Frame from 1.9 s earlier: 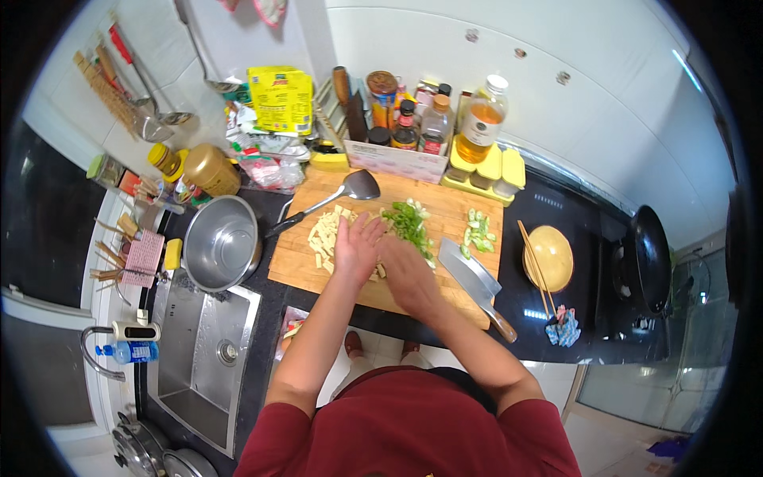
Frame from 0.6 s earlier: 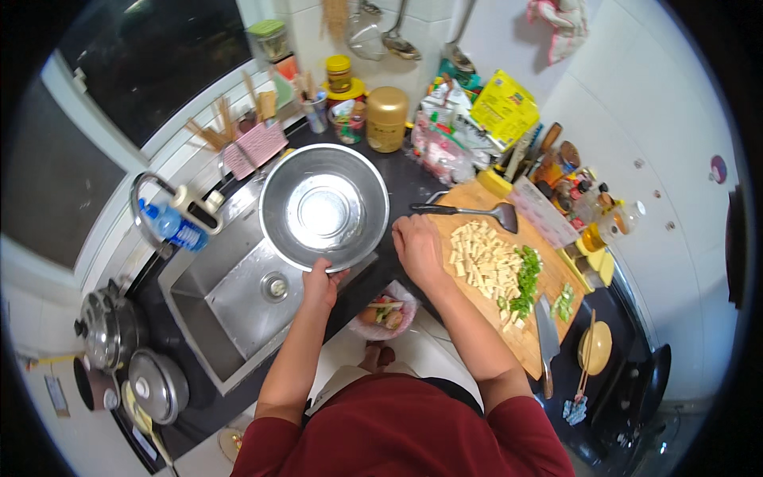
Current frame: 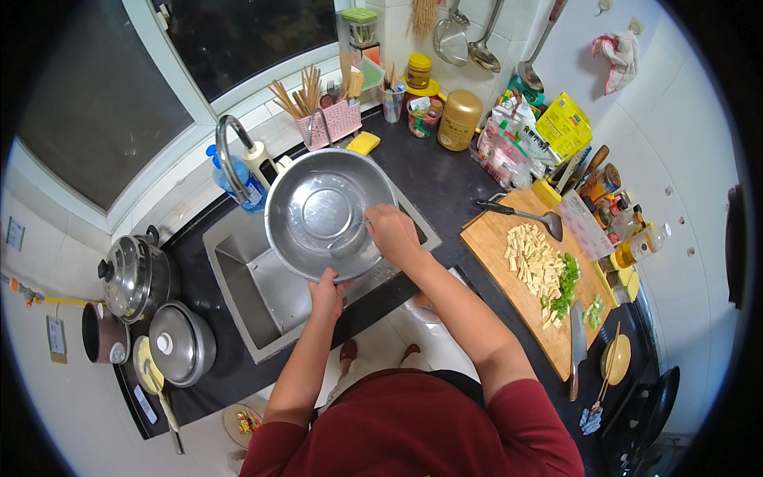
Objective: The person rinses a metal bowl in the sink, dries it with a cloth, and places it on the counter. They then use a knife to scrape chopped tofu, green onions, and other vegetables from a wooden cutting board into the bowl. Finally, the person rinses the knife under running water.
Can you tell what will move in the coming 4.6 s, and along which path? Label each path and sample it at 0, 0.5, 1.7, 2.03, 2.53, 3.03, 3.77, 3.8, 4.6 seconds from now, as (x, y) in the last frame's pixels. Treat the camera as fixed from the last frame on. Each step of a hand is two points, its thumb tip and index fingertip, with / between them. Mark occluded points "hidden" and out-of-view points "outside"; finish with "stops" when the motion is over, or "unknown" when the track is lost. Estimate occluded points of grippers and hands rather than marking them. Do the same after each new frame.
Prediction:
stainless steel bowl: (331, 215) (338, 230) (286, 259) (286, 266) (288, 266) (299, 245) (299, 261) (301, 261) (290, 250)
left hand: (335, 271)/(332, 261) (329, 283)/(329, 271) (279, 301)/(268, 291) (285, 304)/(283, 297) (294, 301)/(298, 300) (298, 281)/(302, 282) (299, 298)/(303, 297) (301, 299)/(305, 298) (293, 295)/(293, 293)
right hand: (371, 223)/(371, 219) (325, 192)/(328, 190) (304, 170)/(299, 157) (309, 182)/(309, 175) (336, 210)/(334, 198) (349, 235)/(359, 229) (349, 231)/(356, 228) (348, 230)/(355, 227) (314, 173)/(314, 177)

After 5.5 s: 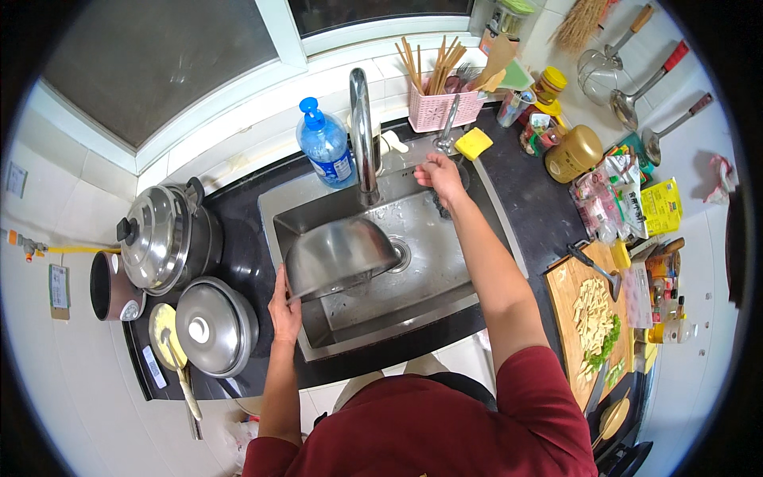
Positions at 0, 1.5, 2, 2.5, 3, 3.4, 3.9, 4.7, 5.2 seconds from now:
stainless steel bowl: (341, 256) (456, 264) (537, 317) (538, 403) (522, 388) (513, 384) (520, 404) (550, 424) (553, 427)
metal-lined cabinet door: hidden (513, 384) (513, 384) (513, 384) (514, 378) (519, 377) (497, 442) (511, 458) (511, 458)
left hand: (291, 297)/(281, 265) (391, 262)/(398, 228) (490, 343)/(491, 338) (502, 417)/(503, 414) (485, 409)/(489, 401) (477, 407)/(481, 394) (486, 418)/(491, 404) (520, 437)/(521, 431) (522, 436)/(524, 431)
right hand: (423, 163)/(424, 157) (518, 371)/(537, 361) (542, 449)/(549, 448) (530, 425)/(530, 419) (541, 405)/(540, 400) (538, 407)/(536, 405) (500, 459)/(496, 460) (567, 453)/(575, 452) (579, 464)/(593, 456)

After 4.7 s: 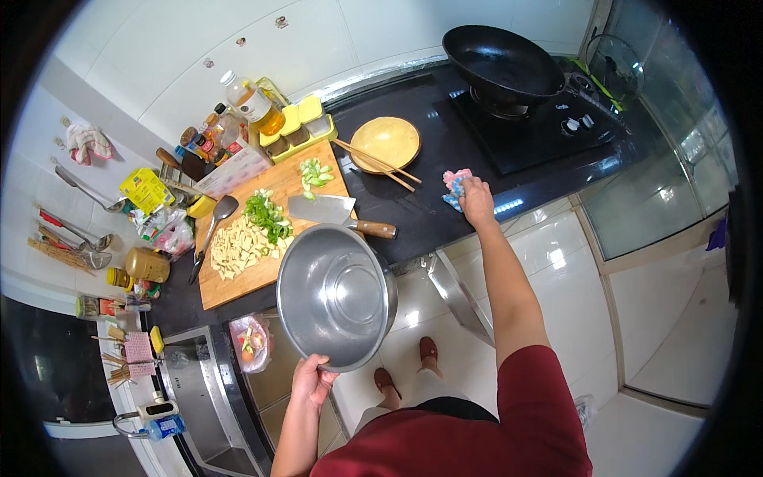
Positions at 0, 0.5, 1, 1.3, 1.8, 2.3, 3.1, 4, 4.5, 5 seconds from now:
stainless steel bowl: (336, 297) (335, 297) (325, 341) (344, 358) (372, 358) (388, 314) (387, 279) (372, 267) (355, 247) hidden
blue and pink cloth: (457, 188) (364, 236) (364, 276) (401, 283) (451, 293) (465, 191) stops
beige cabinet door: (281, 319) (281, 319) (281, 319) (281, 319) (281, 319) (281, 319) (281, 319) (318, 280) (321, 287) (319, 280)
left hand: (323, 357)/(326, 349) (318, 356)/(322, 348) (300, 395)/(309, 382) (317, 405)/(323, 388) (347, 398)/(350, 389) (371, 349)/(371, 342) (367, 299)/(367, 299) (352, 286)/(342, 276) (350, 290)/(354, 278) (338, 282)/(336, 280)
right hand: (460, 199)/(461, 184) (379, 253)/(367, 225) (369, 292)/(363, 277) (362, 351)/(352, 350) (458, 290)/(455, 278) (453, 263)/(472, 240) (413, 303)/(412, 292) (396, 290)/(396, 282) (378, 263)/(379, 253) (321, 229)/(322, 214)

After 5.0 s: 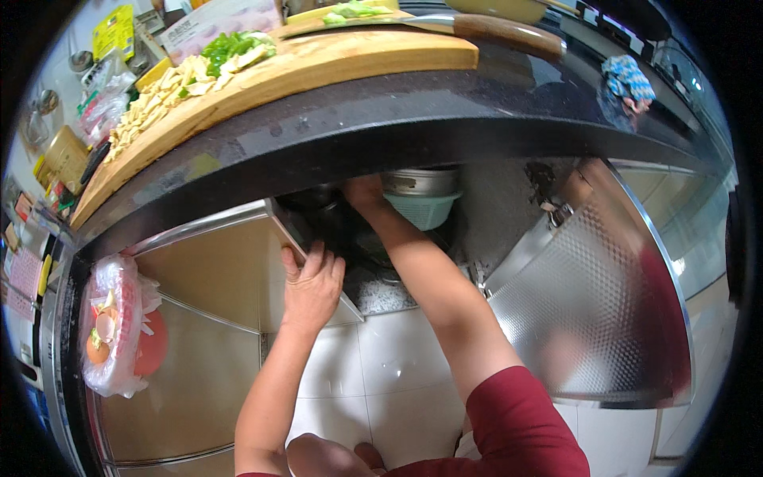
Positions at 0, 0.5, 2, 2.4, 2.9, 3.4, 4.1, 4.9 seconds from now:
blue and pink cloth: (627, 83) (627, 83) (627, 83) (627, 83) (627, 83) (627, 83) (604, 127) (212, 179)
metal-lined cabinet door: (596, 292) (596, 292) (596, 292) (578, 317) (436, 273) (419, 257) stops
beige cabinet door: (298, 256) (304, 271) (317, 304) (334, 323) (268, 299) stops
left hand: (334, 271)/(331, 265) (341, 277)/(337, 267) (373, 337)/(363, 311) (412, 443)/(406, 414) outside/(310, 451) outside/(373, 441) outside outside/(100, 462)
right hand: (328, 173)/(338, 149) (338, 176)/(344, 163) (577, 284)/(594, 246) (631, 287)/(630, 290) (534, 253)/(479, 259) (533, 213)/(486, 239) (608, 157)/(598, 133) (215, 214)/(210, 181)

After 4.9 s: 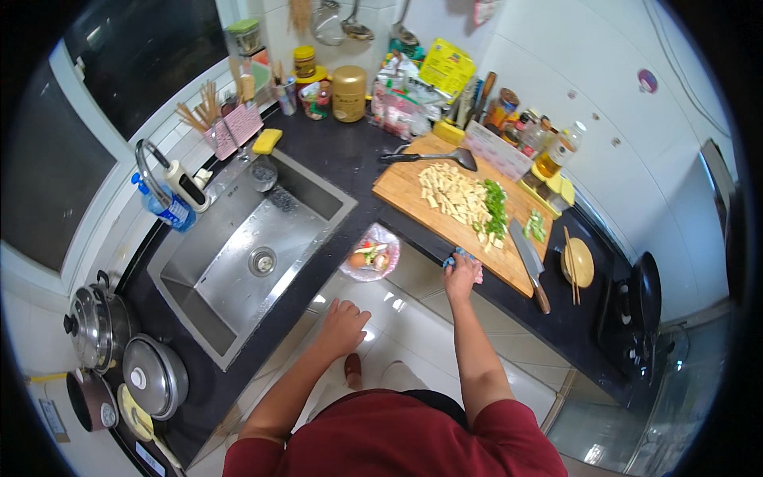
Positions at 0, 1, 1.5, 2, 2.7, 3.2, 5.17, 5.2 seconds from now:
blue and pink cloth: (460, 261) (336, 159) (347, 206) (339, 230) (189, 345) (156, 253) (215, 205) (218, 205)
left hand: (362, 333)/(365, 320) (304, 274)/(301, 257) (305, 287)/(305, 269) (270, 331)/(268, 316) (203, 355)/(193, 348) (214, 347)/(206, 341) (246, 307)/(241, 297) (246, 306)/(241, 296)
right hand: (451, 267)/(456, 254) (348, 172)/(342, 162) (365, 223)/(359, 212) (340, 250)/(338, 233) (205, 351)/(196, 349) (167, 261)/(162, 257) (232, 209)/(227, 205) (234, 208)/(229, 204)

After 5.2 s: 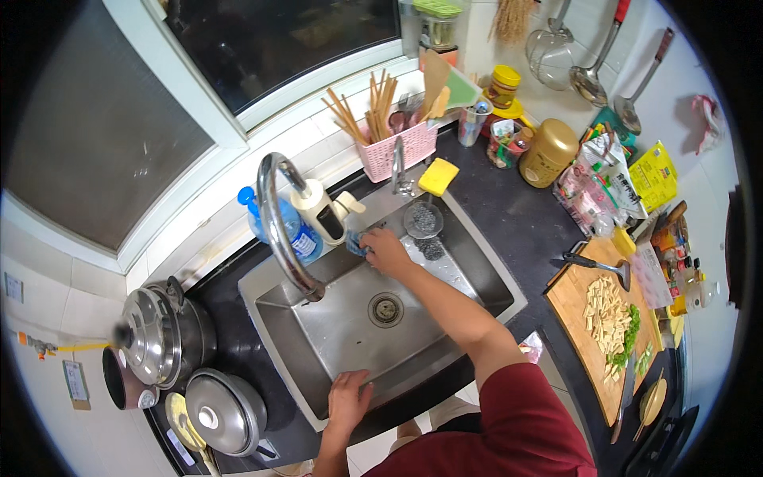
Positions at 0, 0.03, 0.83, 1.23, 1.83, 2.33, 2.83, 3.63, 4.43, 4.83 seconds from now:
blue and pink cloth: (355, 242) (360, 245) (492, 209) (492, 209) (468, 195) (449, 185) (515, 279) (279, 442) (262, 377) (218, 300)
yellow sponge: (438, 176) (438, 176) (432, 177) (430, 204) (432, 220) stops
left hand: (370, 385)/(367, 372) (370, 384)/(367, 371) (410, 367)/(408, 355) (413, 366)/(411, 353) (413, 365)/(411, 352) (409, 367)/(408, 353) (411, 399)/(413, 385) (293, 469)/(287, 466) (298, 457)/(291, 452) (304, 441)/(296, 435)
right hand: (374, 249)/(369, 242) (379, 251)/(373, 243) (434, 183)/(449, 163) (437, 202)/(440, 186) (474, 211)/(471, 195) (456, 203)/(446, 184) (520, 289)/(517, 271) (299, 451)/(283, 442) (282, 376)/(271, 368) (235, 296)/(233, 288)

